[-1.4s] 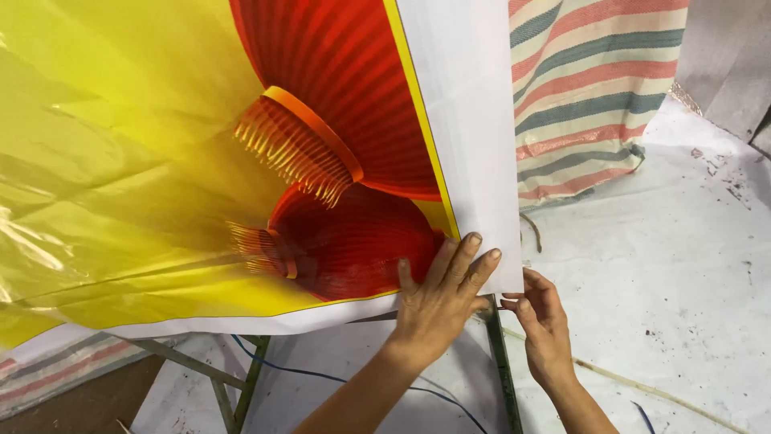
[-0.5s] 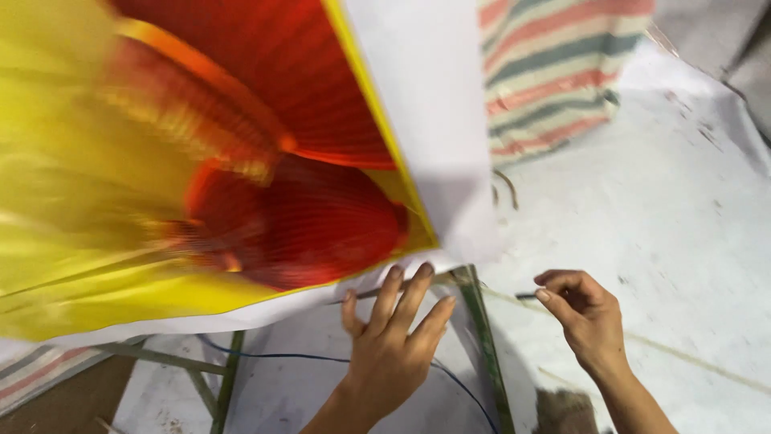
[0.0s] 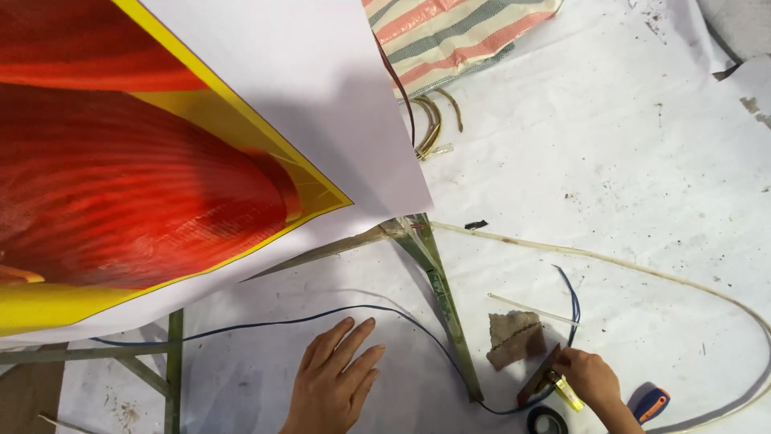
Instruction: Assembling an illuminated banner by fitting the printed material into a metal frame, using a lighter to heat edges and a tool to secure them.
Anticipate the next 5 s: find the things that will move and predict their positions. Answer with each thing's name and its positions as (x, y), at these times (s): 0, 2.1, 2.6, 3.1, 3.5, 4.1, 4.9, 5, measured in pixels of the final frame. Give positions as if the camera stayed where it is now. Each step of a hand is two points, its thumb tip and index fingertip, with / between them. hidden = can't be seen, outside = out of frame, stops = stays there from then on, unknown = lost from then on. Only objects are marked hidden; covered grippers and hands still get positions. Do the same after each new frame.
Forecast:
yellow lighter: (566, 391) hidden (496, 268) (442, 321) (449, 328) (449, 340) stops
translucent glue stick: (534, 310) (399, 326) (391, 295) (381, 317) (390, 327) (407, 337) stops
left hand: (376, 368)/(381, 348) (381, 339)/(394, 325) (342, 331)/(360, 302) (328, 347)/(348, 329) (348, 354)/(369, 338) (375, 360)/(391, 347) (381, 355)/(392, 344) (381, 353)/(391, 343)

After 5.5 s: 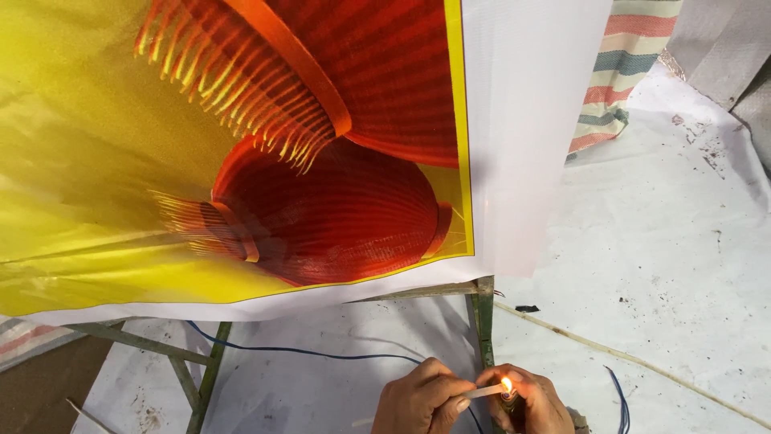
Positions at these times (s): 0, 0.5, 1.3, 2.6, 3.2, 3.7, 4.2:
yellow banner with red lanterns: (283, 151) (283, 151) (283, 151) (75, 36) outside outside outside
yellow lighter: (510, 405) (510, 403) (509, 407) hidden (762, 302) (662, 273) (612, 248)
translucent glue stick: (448, 400) (449, 398) (452, 402) (570, 316) (719, 276) (636, 283) (604, 281)
left hand: (466, 394)/(473, 387) (467, 392)/(474, 385) (469, 393)/(474, 389) (497, 225)/(544, 196) (587, 100)/(553, 111) (505, 151)/(484, 180) (509, 144)/(480, 179)
right hand: (507, 367)/(473, 390) (513, 365)/(471, 395) (508, 371)/(473, 396) (555, 334)/(544, 330) (733, 299)/(731, 242) (567, 242)/(579, 221) (520, 215)/(520, 201)

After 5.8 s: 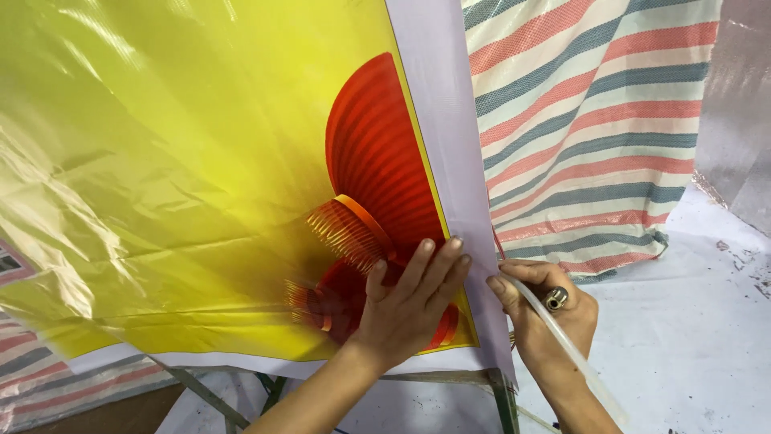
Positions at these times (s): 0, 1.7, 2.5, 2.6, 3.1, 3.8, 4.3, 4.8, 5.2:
yellow banner with red lanterns: (247, 181) (285, 205) (288, 215) (289, 216) (280, 212) (275, 208) (281, 207) (287, 215) (301, 218)
yellow lighter: (553, 299) hidden (533, 243) (532, 245) (533, 250) (548, 261) (552, 266) (549, 265) (559, 326)
left hand: (435, 287)/(466, 255) (489, 318)/(503, 279) (488, 322)/(514, 293) (487, 322)/(514, 292) (487, 325)/(510, 295) (492, 323)/(485, 271) (480, 292)/(487, 249) (500, 251)/(457, 179) (495, 323)/(493, 258)
right hand: (492, 277)/(505, 272) (623, 422)/(618, 418) (482, 245)/(510, 244) (483, 243)/(516, 250) (484, 258)/(518, 261) (517, 252)/(520, 261) (518, 256)/(529, 266) (516, 256)/(529, 272) (532, 320)/(526, 317)

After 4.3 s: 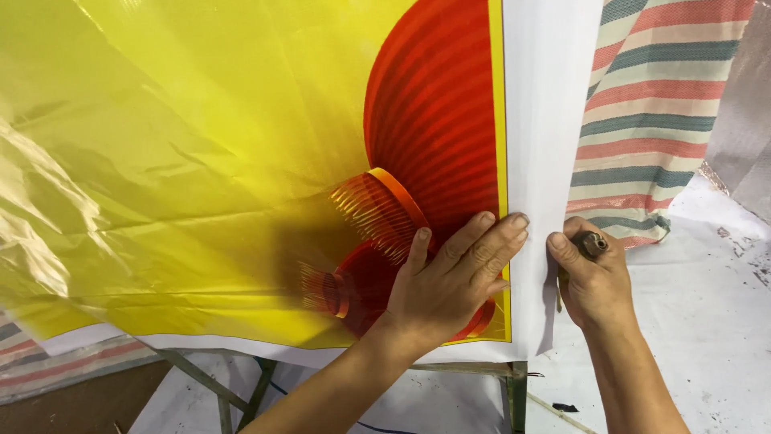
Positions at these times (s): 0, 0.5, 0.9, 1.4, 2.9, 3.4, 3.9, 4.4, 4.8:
yellow banner with red lanterns: (289, 175) (292, 184) (298, 188) (313, 197) (293, 188) (304, 190) (299, 194) (297, 194) (287, 193)
yellow lighter: (588, 247) (585, 247) (579, 309) (562, 356) (528, 359) (545, 339) (544, 332) (552, 355) (523, 368)
left hand: (506, 273)/(526, 228) (538, 230)/(499, 147) (518, 305)/(527, 237) (473, 358)/(511, 342) (510, 314)/(519, 302) (494, 339)/(521, 316) (501, 334)/(525, 311) (507, 333)/(507, 319) (510, 330)/(505, 342)
right hand: (550, 236)/(561, 247) (549, 236)/(561, 253) (552, 302)/(543, 299) (535, 352)/(536, 355) (511, 340)/(517, 325) (525, 323)/(517, 324) (516, 315)/(519, 329) (530, 330)/(533, 318) (505, 361)/(503, 336)

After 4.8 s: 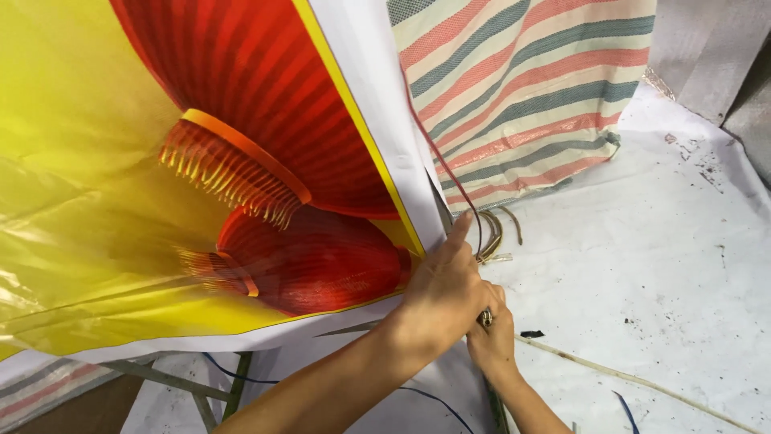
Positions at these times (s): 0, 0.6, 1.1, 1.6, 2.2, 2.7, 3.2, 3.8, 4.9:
yellow banner with red lanterns: (211, 175) (199, 158) (174, 162) (163, 161) (178, 176) (297, 248) stops
yellow lighter: (485, 318) (479, 303) (482, 301) (482, 301) (492, 300) (523, 307) hidden hidden hidden
left hand: (465, 283)/(461, 296) (451, 295)/(463, 263) (460, 241)/(444, 240) (422, 279)/(453, 255) (439, 281)/(461, 240) (425, 387)/(435, 346) outside outside outside
right hand: (468, 314)/(462, 289) (454, 297)/(450, 287) (457, 296)/(454, 291) (457, 297)/(453, 288) (465, 294)/(461, 284) (499, 303)/(494, 278) outside outside unknown

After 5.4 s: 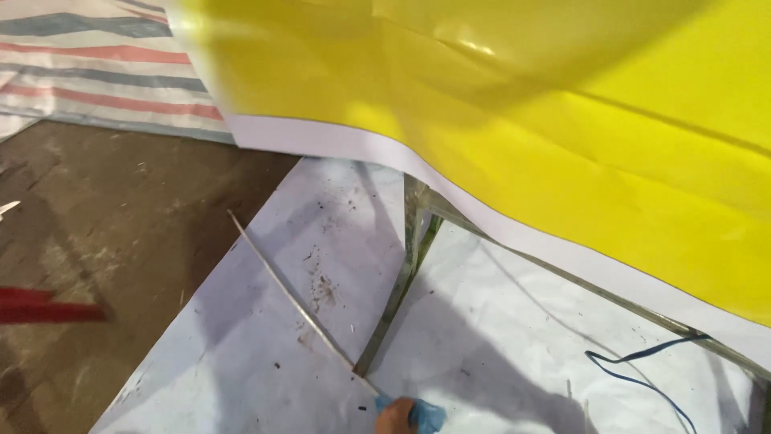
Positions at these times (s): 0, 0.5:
blue plastic bag: (418, 416) (454, 323)
left hand: (418, 416)/(417, 408) (456, 354)/(433, 314)

